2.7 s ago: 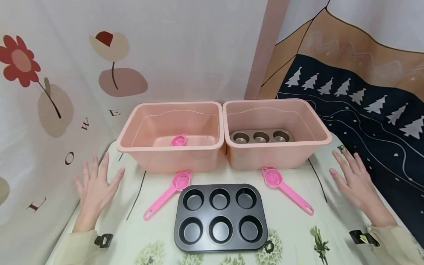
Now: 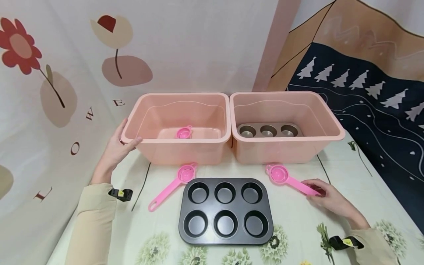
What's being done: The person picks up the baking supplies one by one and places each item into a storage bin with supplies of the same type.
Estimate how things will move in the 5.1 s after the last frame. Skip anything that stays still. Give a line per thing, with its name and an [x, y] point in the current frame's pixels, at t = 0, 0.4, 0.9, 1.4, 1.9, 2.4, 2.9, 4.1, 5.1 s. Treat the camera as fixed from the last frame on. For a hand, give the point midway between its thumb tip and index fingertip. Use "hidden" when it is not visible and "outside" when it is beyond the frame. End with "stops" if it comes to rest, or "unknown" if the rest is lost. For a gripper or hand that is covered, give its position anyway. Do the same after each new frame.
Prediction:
pink plastic egg separator: [294, 183] [292, 180] [286, 174] [274, 171] [264, 170] [252, 168] [238, 164] [202, 158] [192, 140]
right hand: [299, 190] [300, 186] [294, 181] [282, 177] [271, 174] [260, 171] [246, 166] [212, 158] [203, 140]

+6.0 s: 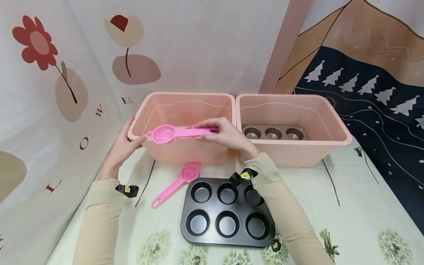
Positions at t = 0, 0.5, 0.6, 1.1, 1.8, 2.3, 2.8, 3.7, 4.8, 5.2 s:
pink plastic egg separator: [182, 133] [183, 127] [183, 127] [183, 125] [177, 112] [181, 106] [181, 102] [186, 103] [193, 117] [196, 125]
right hand: [193, 132] [191, 128] [191, 127] [190, 124] [186, 111] [188, 106] [186, 99] [190, 100] [194, 112] [194, 121]

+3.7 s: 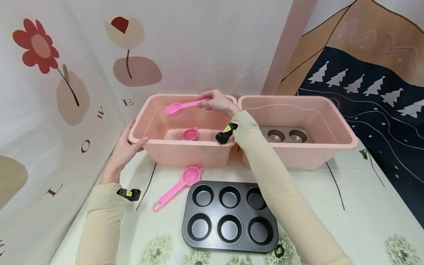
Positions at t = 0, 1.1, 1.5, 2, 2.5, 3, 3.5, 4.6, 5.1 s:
pink plastic egg separator: [187, 105] [193, 120] [197, 128] hidden hidden hidden [223, 140] stops
right hand: [191, 102] [195, 115] [195, 123] [195, 127] [193, 123] [192, 113] [193, 112] [187, 128] [184, 143]

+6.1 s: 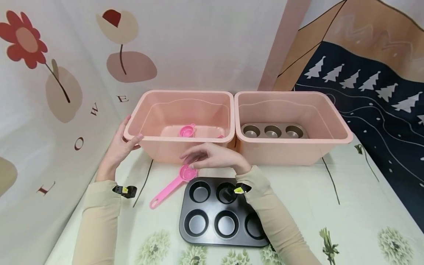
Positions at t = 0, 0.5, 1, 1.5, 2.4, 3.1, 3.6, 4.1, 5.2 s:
pink plastic egg separator: [176, 183] [176, 183] [176, 184] [176, 183] [174, 177] [173, 176] [165, 180] [161, 187] [179, 189]
right hand: [180, 164] [175, 173] [176, 175] [175, 174] [182, 173] [182, 171] [172, 178] [168, 184] [187, 184]

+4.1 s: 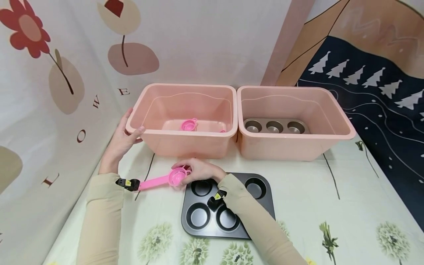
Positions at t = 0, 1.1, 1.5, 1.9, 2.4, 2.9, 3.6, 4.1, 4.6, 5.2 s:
pink plastic egg separator: [163, 180] [181, 182] [184, 178] [186, 174] [189, 168] [189, 160] [192, 144] [190, 138] [187, 133] [188, 127]
right hand: [171, 178] [189, 178] [193, 174] [197, 170] [200, 165] [201, 158] [205, 143] [203, 136] [199, 132] [199, 126]

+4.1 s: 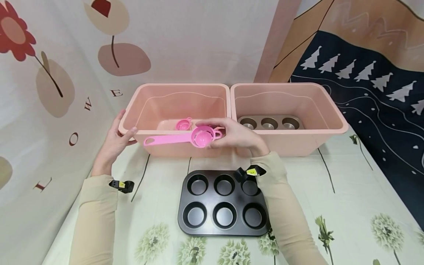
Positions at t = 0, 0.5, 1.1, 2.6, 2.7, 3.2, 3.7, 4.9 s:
pink plastic egg separator: [184, 138] [180, 133] [181, 126] [182, 112] [182, 111] [179, 111] [175, 112] [197, 127]
right hand: [196, 135] [192, 131] [192, 125] [191, 113] [190, 113] [186, 112] [181, 111] [183, 115]

